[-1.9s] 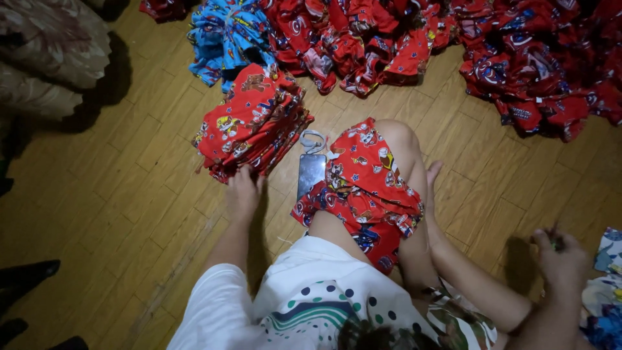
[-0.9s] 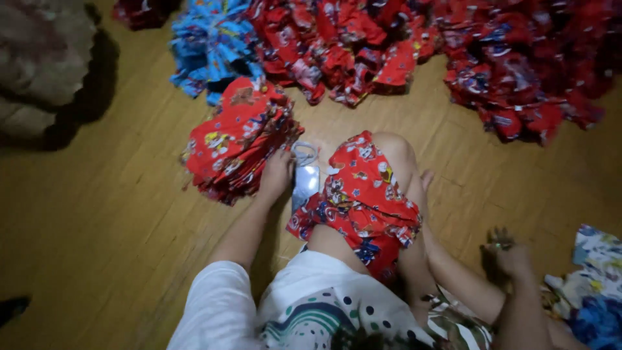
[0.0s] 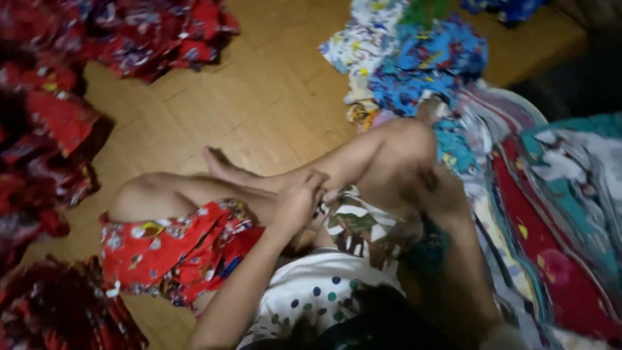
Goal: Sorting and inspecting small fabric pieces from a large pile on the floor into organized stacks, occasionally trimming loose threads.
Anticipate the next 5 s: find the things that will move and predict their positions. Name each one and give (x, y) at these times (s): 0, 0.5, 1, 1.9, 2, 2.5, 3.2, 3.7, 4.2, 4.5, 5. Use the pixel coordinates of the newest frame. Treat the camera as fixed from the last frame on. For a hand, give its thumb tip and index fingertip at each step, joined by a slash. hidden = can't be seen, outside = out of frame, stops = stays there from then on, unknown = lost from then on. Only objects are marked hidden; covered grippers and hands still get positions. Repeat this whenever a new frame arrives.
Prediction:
green-handled thread snips: hidden hidden hidden (411, 274) (412, 278) (405, 266) (402, 258) (411, 266) (409, 273) (403, 262) (397, 249)
camouflage fabric piece: (364, 226) (376, 194) (384, 173) (381, 178) (381, 177) (379, 176) (380, 177) (384, 183) (381, 179) stops
left hand: (320, 196)/(326, 182) (373, 128)/(386, 116) (389, 229)/(366, 237) (394, 252)/(382, 251) (394, 255)/(382, 252) (394, 260)/(379, 263) (397, 268)/(385, 261) (378, 243)/(363, 237) (378, 244)/(361, 233) (381, 249)/(357, 234) (385, 253)/(357, 238)
right hand: (401, 185)/(413, 180) (424, 201)/(426, 195) (412, 215)/(417, 209) (410, 254)/(409, 273) (410, 260)/(413, 280) (395, 248)/(390, 256) (396, 237)/(389, 251) (387, 259)/(396, 268) (395, 246)/(395, 271) (386, 232)/(392, 248) (380, 227)/(385, 242)

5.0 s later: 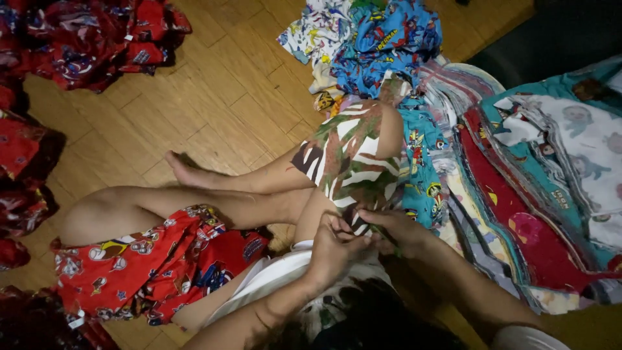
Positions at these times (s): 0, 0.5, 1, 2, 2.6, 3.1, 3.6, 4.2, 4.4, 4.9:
green-handled thread snips: (381, 232) (387, 237) (381, 236) (358, 239) (337, 226) (324, 222) (324, 223) (318, 231) (319, 229) (314, 224)
camouflage fabric piece: (354, 163) (355, 164) (349, 167) (346, 174) (341, 176) (337, 176) (340, 179) (335, 183) stops
left hand: (369, 238)/(340, 228) (359, 233)/(343, 226) (348, 220)/(336, 200) (332, 232)/(309, 191) (326, 239)/(302, 193) (299, 208)/(285, 189) (298, 196)/(288, 182) (281, 200)/(266, 200) (284, 203)/(277, 211) (284, 201)/(278, 192)
right hand: (360, 213)/(368, 228) (362, 231)/(371, 235) (367, 211)/(370, 237) (339, 209)/(353, 241) (321, 202)/(333, 226) (309, 195)/(311, 214) (310, 194)/(312, 212) (302, 202)/(304, 225) (304, 202)/(306, 224) (299, 198)/(305, 223)

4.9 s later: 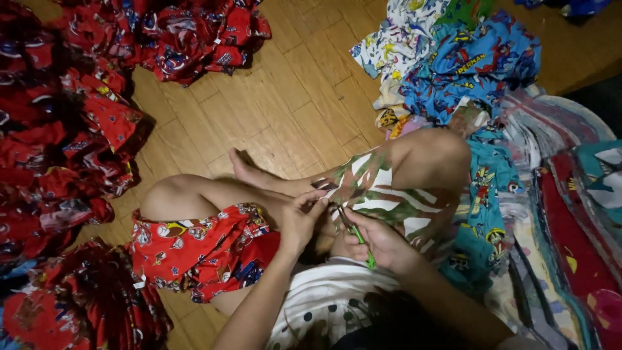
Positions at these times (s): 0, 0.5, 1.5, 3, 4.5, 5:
green-handled thread snips: (357, 234) (348, 228) (327, 224) (304, 226) (301, 207) (301, 207)
camouflage fabric piece: (381, 199) (383, 199) (375, 205) (326, 205) (329, 192) (329, 192)
narrow camouflage fabric strip: hidden hidden hidden hidden (159, 262) (186, 238)
left hand: (330, 204)/(326, 194) (333, 210)/(317, 182) (319, 227)/(299, 195) (289, 248)/(283, 217) (111, 345)/(66, 341) outside
right hand: (347, 205)/(348, 231) (335, 197)/(333, 212) (314, 185)/(306, 203) (288, 197)/(288, 212) (176, 260)/(164, 252) (178, 253)/(166, 233)

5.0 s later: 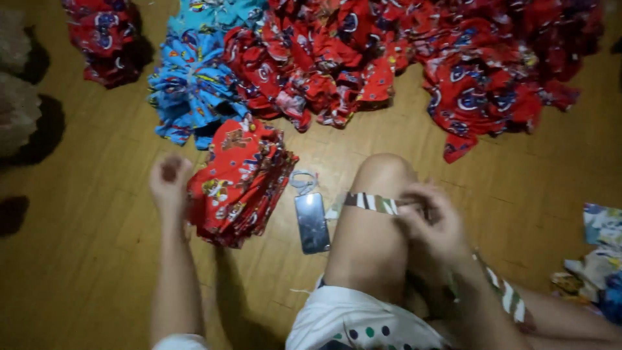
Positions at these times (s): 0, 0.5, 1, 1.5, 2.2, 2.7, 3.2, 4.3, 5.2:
stack of red cartoon-print fabric pieces: (239, 183) (245, 195) (242, 199) (383, 218) (385, 219) (407, 221) (384, 231) (403, 234) (408, 230)
narrow camouflage fabric strip: (373, 203) (391, 205) (391, 205) (367, 202) (335, 197) (342, 209) (428, 222) (431, 250) (421, 244)
left hand: (193, 166)/(178, 158) (223, 137)/(238, 151) (324, 146)/(329, 161) (393, 192)/(376, 185) (337, 212)/(338, 205) (272, 208)/(278, 211) (417, 242)/(412, 249) (426, 270)/(432, 258) (412, 255)/(425, 241)
right hand: (390, 216)/(394, 195) (271, 179)/(280, 192) (278, 205)/(293, 175) (426, 219)/(427, 195) (443, 242)/(450, 212) (476, 225)/(469, 232) (451, 229)/(449, 225) (426, 246)/(416, 236) (435, 238)/(419, 237)

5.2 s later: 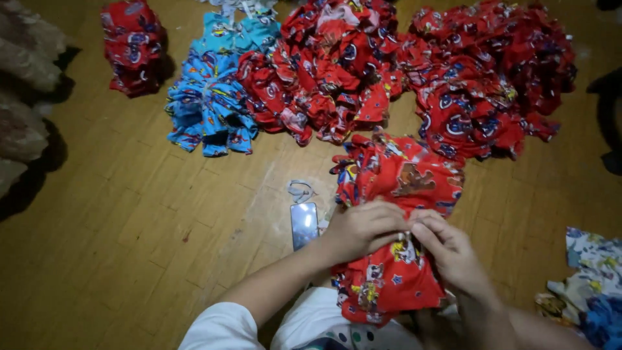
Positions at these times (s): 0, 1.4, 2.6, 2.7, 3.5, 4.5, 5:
stack of red cartoon-print fabric pieces: (397, 226) (408, 219) (406, 207) (407, 208) (408, 213) (267, 79) (206, 21)
green-handled thread snips: hidden (443, 303) hidden hidden hidden (445, 294) (444, 287)
camouflage fabric piece: (505, 303) (505, 303) (505, 303) (505, 303) (505, 303) (464, 296) (471, 295)
narrow camouflage fabric strip: (406, 233) (407, 202) (416, 194) (416, 194) (408, 203) hidden hidden
left hand: (397, 237)/(409, 224) (405, 187)/(406, 188) (414, 196)/(416, 190) (414, 195)/(416, 190) (407, 210)/(392, 194) unknown
right hand: (419, 229)/(405, 229) (415, 214)/(412, 205) (420, 193)/(416, 185) (418, 194)/(415, 188) (443, 199)/(448, 199) (455, 285)/(468, 278) (441, 287)/(456, 284)

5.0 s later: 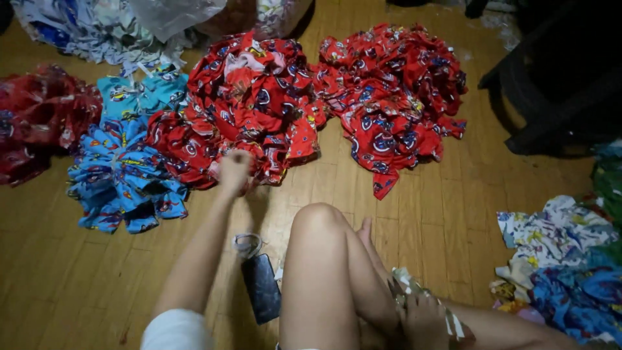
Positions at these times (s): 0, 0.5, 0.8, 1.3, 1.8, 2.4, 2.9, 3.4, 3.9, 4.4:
green-handled thread snips: (404, 299) (415, 302) (442, 301) (421, 296) (438, 293) (430, 293) (387, 297) (449, 285) (442, 290) (439, 306)
camouflage fabric piece: (423, 306) (405, 289) (430, 301) (412, 305) stops
small red printed fabric piece: (238, 163) (302, 117) (425, 174) (274, 234) (315, 283) (331, 317) (354, 319) (381, 287) (390, 291) (391, 295)
left hand: (248, 157)/(251, 156) (325, 144)/(319, 128) (347, 154)/(359, 139) (306, 233)/(304, 225) (383, 319)/(385, 313) outside/(300, 346) (333, 309)/(339, 307) (367, 271)/(368, 258) (379, 285)/(366, 283) (385, 297)/(376, 293)
right hand: (401, 301)/(413, 293) (424, 298)/(429, 289) (459, 271)/(459, 271) (405, 294)/(406, 292) (419, 283)/(417, 280) (413, 291)/(409, 284) (366, 305)/(362, 296) (419, 285)/(415, 284) (430, 295)/(430, 263) (417, 302)/(407, 288)

